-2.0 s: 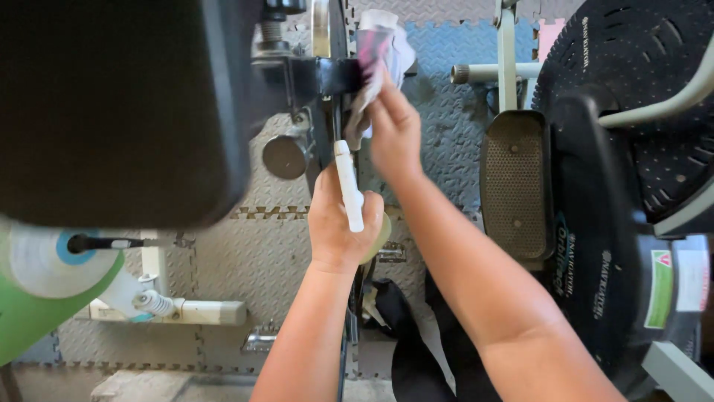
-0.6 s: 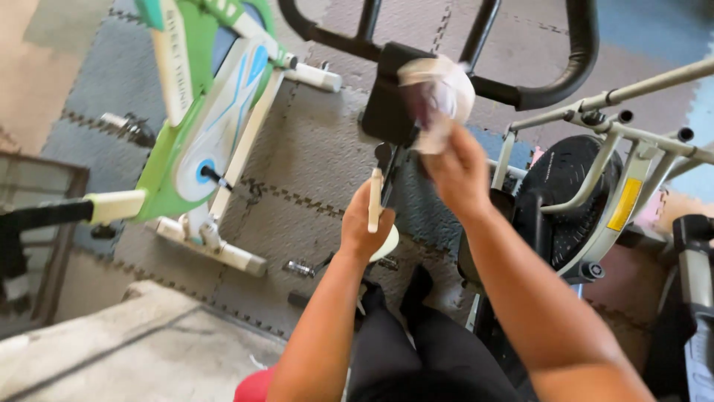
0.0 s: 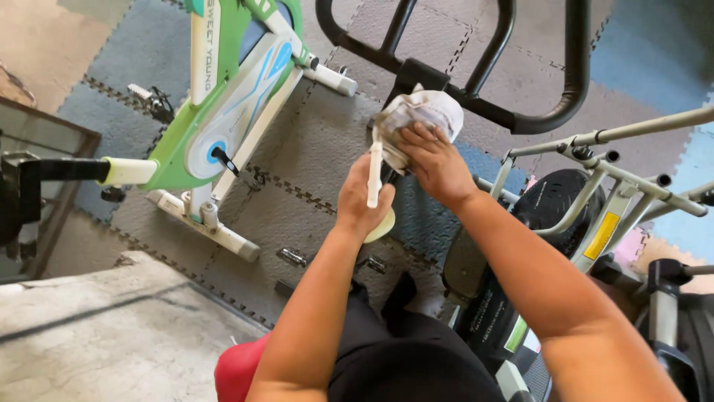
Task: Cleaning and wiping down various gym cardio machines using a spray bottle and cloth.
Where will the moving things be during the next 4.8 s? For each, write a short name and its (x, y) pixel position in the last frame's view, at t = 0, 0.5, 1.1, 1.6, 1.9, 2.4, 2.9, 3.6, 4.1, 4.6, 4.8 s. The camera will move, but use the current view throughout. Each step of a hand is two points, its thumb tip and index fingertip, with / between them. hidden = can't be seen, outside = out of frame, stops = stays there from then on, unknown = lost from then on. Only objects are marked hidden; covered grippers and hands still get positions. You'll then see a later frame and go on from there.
yellow spray bottle with white trigger: (376, 203) (379, 204) (376, 195) (380, 197) (374, 193) (376, 195) (379, 196) (384, 184) (390, 184) (363, 176) (342, 152)
white and purple cleaning cloth: (418, 125) (403, 107) (452, 166) (444, 106) (429, 101) (415, 103) (423, 112) (414, 101) (403, 95) (369, 82) (353, 66)
left hand: (384, 185)/(377, 153) (388, 184)/(379, 153) (396, 179)/(400, 153) (402, 184)/(402, 154) (402, 186)/(399, 156) (404, 184)/(406, 161) (408, 189)/(405, 162) (404, 168)/(397, 151) (411, 161)/(400, 147) (383, 148)/(374, 137) (361, 117)/(351, 102)
right hand: (412, 162)/(399, 142) (385, 132)/(375, 119) (477, 163)/(467, 150) (424, 119)/(412, 112) (414, 107)/(394, 85) (404, 102)/(424, 66) (415, 117)/(433, 75) (409, 111)/(432, 65) (402, 97)/(422, 91) (373, 94)/(388, 96) (357, 85)/(367, 84)

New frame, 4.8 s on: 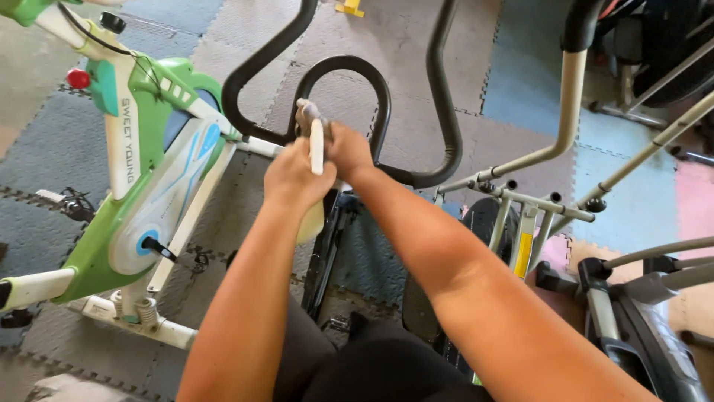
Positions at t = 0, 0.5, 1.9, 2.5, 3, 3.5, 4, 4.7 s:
yellow spray bottle with white trigger: (311, 195) (273, 162) (266, 246) (265, 247) (265, 237) (263, 241) (278, 238) (299, 236)
white and purple cleaning cloth: (312, 121) (336, 119) (334, 209) (340, 205) (339, 266) (342, 272) (316, 337) (397, 264)
left hand: (325, 161)/(314, 150) (293, 128)/(286, 115) (290, 241)/(294, 233) (292, 256)/(301, 231) (289, 258)/(301, 231) (285, 265)/(300, 236) (296, 261)/(308, 237) (311, 263)/(332, 248)
right hand: (318, 136)/(327, 135) (338, 111)/(349, 111) (331, 215)/(341, 221) (334, 210)/(346, 218) (324, 271)/(347, 260) (326, 293)/(355, 272) (325, 336)/(336, 336) (397, 267)/(402, 275)

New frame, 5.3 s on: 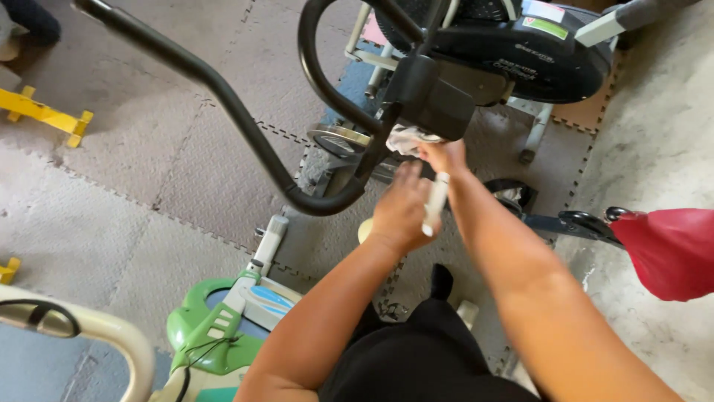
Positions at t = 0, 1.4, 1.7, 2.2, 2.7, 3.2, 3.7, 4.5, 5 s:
yellow spray bottle with white trigger: (395, 221) (386, 197) (396, 193) (400, 183) (412, 173) (414, 166) (406, 179) (417, 199) (428, 201)
white and purple cleaning cloth: (408, 140) (418, 130) (417, 120) (433, 129) (466, 117) (435, 112) (430, 110) (477, 99) (447, 103)
left hand: (435, 219)/(427, 186) (403, 168)/(400, 142) (415, 166)/(404, 140) (416, 151)/(422, 135) (430, 145)/(432, 131) (430, 147)/(429, 128) (423, 159)/(419, 133) (432, 177)/(428, 160) (447, 185)/(442, 155)
right hand: (418, 136)/(421, 137) (421, 129)/(429, 113) (432, 112)/(444, 99) (426, 135)/(427, 129) (445, 134)/(466, 110) (433, 111)/(456, 92) (434, 113)/(446, 88) (457, 101)/(491, 75) (451, 102)/(473, 67)

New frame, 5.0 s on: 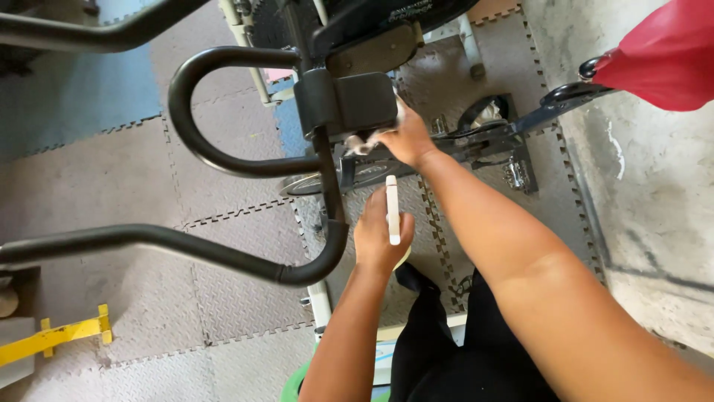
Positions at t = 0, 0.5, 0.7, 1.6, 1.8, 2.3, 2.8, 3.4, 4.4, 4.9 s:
yellow spray bottle with white trigger: (393, 237) (387, 244) (378, 246) (369, 236) (370, 239) (370, 242) (369, 239) (375, 245) (400, 251) (409, 279)
white and purple cleaning cloth: (371, 135) (386, 127) (336, 158) (360, 179) (342, 140) (332, 162) (325, 174) (399, 174) (399, 122) (384, 94)
left hand: (403, 215)/(387, 188) (392, 219)/(384, 185) (384, 222)/(378, 189) (368, 216)/(373, 182) (373, 215)/(379, 182) (376, 221)/(380, 187) (367, 211)/(373, 182) (365, 215)/(361, 168) (395, 222)/(394, 183) (411, 250)/(390, 198)
right hand: (375, 133)/(381, 95) (388, 144)/(385, 131) (367, 122)/(342, 130) (365, 149)/(354, 160) (359, 118)/(344, 130) (359, 146)/(356, 158) (360, 148)/(352, 158) (400, 165)/(391, 159) (413, 152)/(411, 122) (365, 125)/(363, 100)

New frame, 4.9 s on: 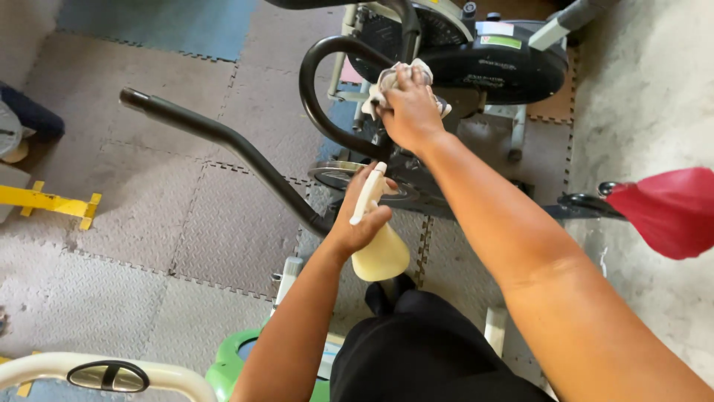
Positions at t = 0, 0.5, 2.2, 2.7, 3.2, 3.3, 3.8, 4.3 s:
yellow spray bottle with white trigger: (376, 236) (381, 188) (634, 23) (584, 93) (537, 158) (511, 181) (475, 243) (431, 207)
white and purple cleaning cloth: (402, 89) (419, 100) hidden outside (641, 205) (607, 239) (606, 281) (537, 267)
left hand: (384, 211)/(379, 165) (407, 139)/(405, 134) outside unknown
right hand: (380, 110)/(384, 91) (401, 129)/(390, 119) outside outside (709, 168)/(666, 189) (672, 190)/(643, 208) (576, 284)/(618, 264) (498, 289)/(543, 274)

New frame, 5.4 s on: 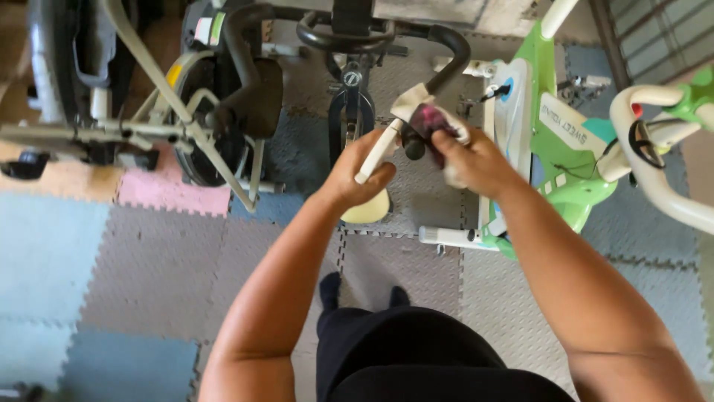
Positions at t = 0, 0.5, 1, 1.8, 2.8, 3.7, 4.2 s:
yellow spray bottle with white trigger: (369, 186) (354, 175) (353, 176) (353, 189) (343, 183) (344, 188) (343, 182)
white and purple cleaning cloth: (431, 127) (437, 139) (416, 93) (414, 156) (417, 125) (437, 159) (501, 104)
left hand: (386, 169)/(398, 144) (378, 162)/(391, 138) (370, 160)/(384, 135) (386, 168)/(393, 155) (371, 169)/(378, 140) (370, 177)/(381, 153) (371, 172)/(380, 142)
right hand: (444, 124)/(438, 116) (449, 127)/(440, 115) (419, 91)/(423, 86) (441, 137)/(423, 127) (448, 115)/(430, 99) (468, 136)/(439, 121) (477, 132)/(501, 112)

